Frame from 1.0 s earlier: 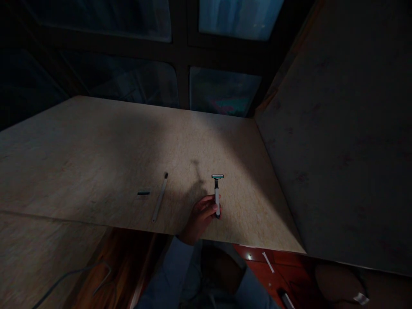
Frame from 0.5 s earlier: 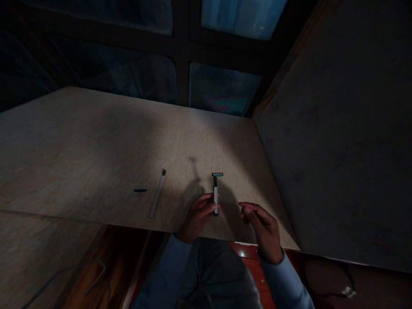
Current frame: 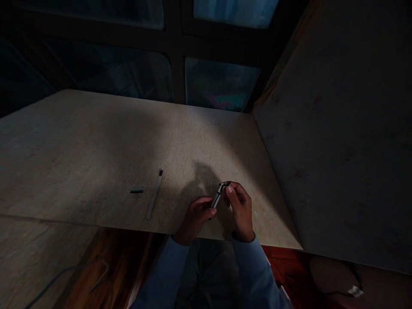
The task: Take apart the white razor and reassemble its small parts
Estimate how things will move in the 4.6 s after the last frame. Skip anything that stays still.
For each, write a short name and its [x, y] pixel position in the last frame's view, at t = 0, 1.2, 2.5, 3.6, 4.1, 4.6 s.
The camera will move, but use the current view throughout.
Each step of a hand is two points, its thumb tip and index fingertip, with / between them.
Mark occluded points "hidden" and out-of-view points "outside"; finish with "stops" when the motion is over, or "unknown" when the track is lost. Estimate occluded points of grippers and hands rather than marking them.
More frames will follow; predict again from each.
white and black razor handle: [216, 201] [209, 213] [207, 219] [229, 196] [230, 187] [231, 189]
black and teal razor head: [225, 184] [218, 199] [219, 202] [247, 206] [242, 208] [240, 207]
left hand: [216, 210]/[215, 201] [210, 199]/[213, 209] [213, 205]/[213, 214] [233, 184]/[234, 190] [233, 185]/[229, 189] [232, 190]/[231, 189]
right hand: [228, 187]/[224, 188] [219, 206]/[216, 195] [223, 208]/[214, 195] [247, 212]/[246, 200] [240, 214]/[239, 202] [237, 213]/[238, 201]

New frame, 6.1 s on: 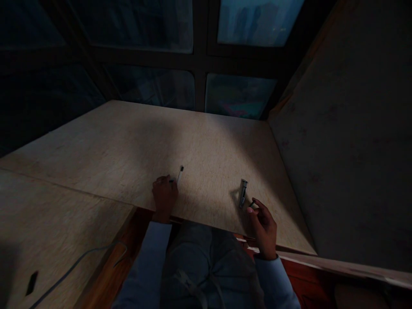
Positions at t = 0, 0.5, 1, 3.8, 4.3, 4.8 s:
black and teal razor head: [251, 204] [250, 205] [238, 201] hidden hidden hidden
white toothbrush with dark bristles: [177, 179] [186, 186] [186, 186] [187, 182] [191, 177] [217, 180]
left hand: [174, 180]/[169, 177] [183, 182]/[178, 176] [208, 202]/[209, 196] unknown
right hand: [249, 210]/[252, 200] [248, 210]/[251, 201] [233, 205]/[238, 196] [190, 188]/[191, 185] [192, 186]/[192, 184] [215, 185]/[218, 179]

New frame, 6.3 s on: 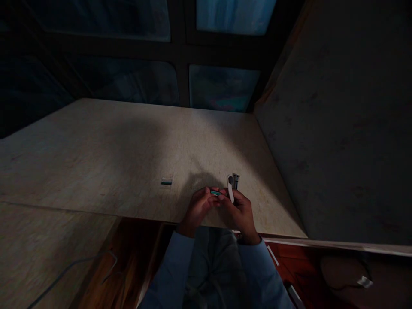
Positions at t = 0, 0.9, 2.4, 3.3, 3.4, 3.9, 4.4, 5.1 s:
white toothbrush with dark bristles: [230, 191] [241, 186] [225, 197] [224, 197] [227, 197] [227, 196] [226, 196] [221, 199]
right hand: [220, 196]/[219, 193] [241, 191]/[231, 189] [226, 207]/[224, 203] [224, 206]/[222, 203] [227, 205]/[226, 202] [226, 205]/[225, 202] [226, 206]/[224, 202] [222, 209]/[220, 205]

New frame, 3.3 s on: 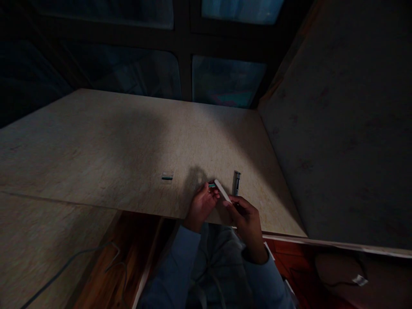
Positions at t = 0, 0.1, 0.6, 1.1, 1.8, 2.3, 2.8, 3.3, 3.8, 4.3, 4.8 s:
black and teal razor head: [212, 185] [214, 185] [214, 185] [215, 186] [215, 188] [215, 189] [218, 190] [228, 199] stops
white toothbrush with dark bristles: [225, 194] [228, 194] [228, 194] [227, 193] [222, 196] [223, 197] [232, 194] [236, 197] [237, 198] stops
left hand: [209, 181]/[214, 183] [210, 183]/[214, 183] [210, 182]/[214, 183] [212, 182]/[215, 184] [212, 185]/[213, 187] [212, 184]/[213, 187] [216, 190]/[217, 185] [226, 201]/[225, 191] [226, 205]/[225, 195] stops
right hand: [225, 204]/[223, 200] [228, 203]/[227, 199] [227, 203]/[226, 199] [227, 204]/[225, 199] [223, 206]/[220, 202] [225, 206]/[221, 202] [229, 203]/[228, 194] [226, 206]/[228, 191] [225, 208]/[224, 197] stops

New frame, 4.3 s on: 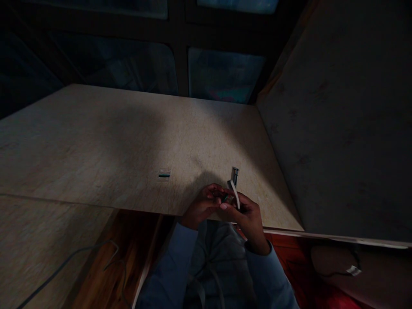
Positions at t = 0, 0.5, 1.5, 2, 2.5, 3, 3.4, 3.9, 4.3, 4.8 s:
black and teal razor head: [227, 198] [225, 197] [227, 194] [227, 192] [225, 193] [222, 187] [220, 187] [219, 190] stops
white toothbrush with dark bristles: [236, 195] [235, 197] [238, 199] [244, 195] [241, 193] [245, 193] [245, 194] [241, 196] [235, 198] [233, 199]
left hand: [222, 201]/[222, 191] [223, 202]/[222, 193] [221, 191]/[223, 189] [221, 190]/[222, 199] [221, 188]/[219, 198] [217, 184]/[217, 189] [214, 183]/[219, 193] [215, 184]/[222, 198] [215, 188]/[223, 198] [215, 188]/[221, 195]
right hand: [221, 205]/[222, 193] [223, 206]/[222, 194] [225, 202]/[224, 189] [231, 196]/[224, 186] [227, 198]/[221, 185] [226, 194]/[226, 187] [227, 193]/[225, 188] [226, 196]/[223, 190] [227, 199]/[222, 191] [226, 201]/[222, 190]

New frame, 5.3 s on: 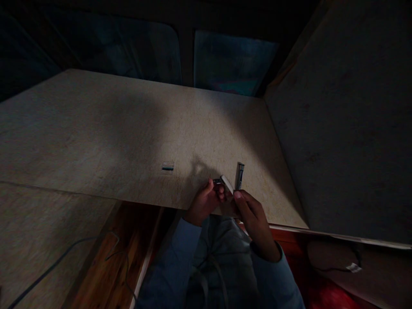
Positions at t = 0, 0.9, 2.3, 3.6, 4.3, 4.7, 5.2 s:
white toothbrush with dark bristles: [230, 188] [224, 190] [230, 187] [229, 188] [228, 188] [225, 189] [247, 188]
left hand: [213, 175]/[223, 186] [214, 180]/[226, 183] stops
right hand: [236, 195]/[233, 208] [229, 196]/[228, 208] [235, 194]/[232, 204] [233, 196]/[231, 206] [232, 196]/[228, 204] [229, 197]/[226, 206] [252, 197]/[247, 206]

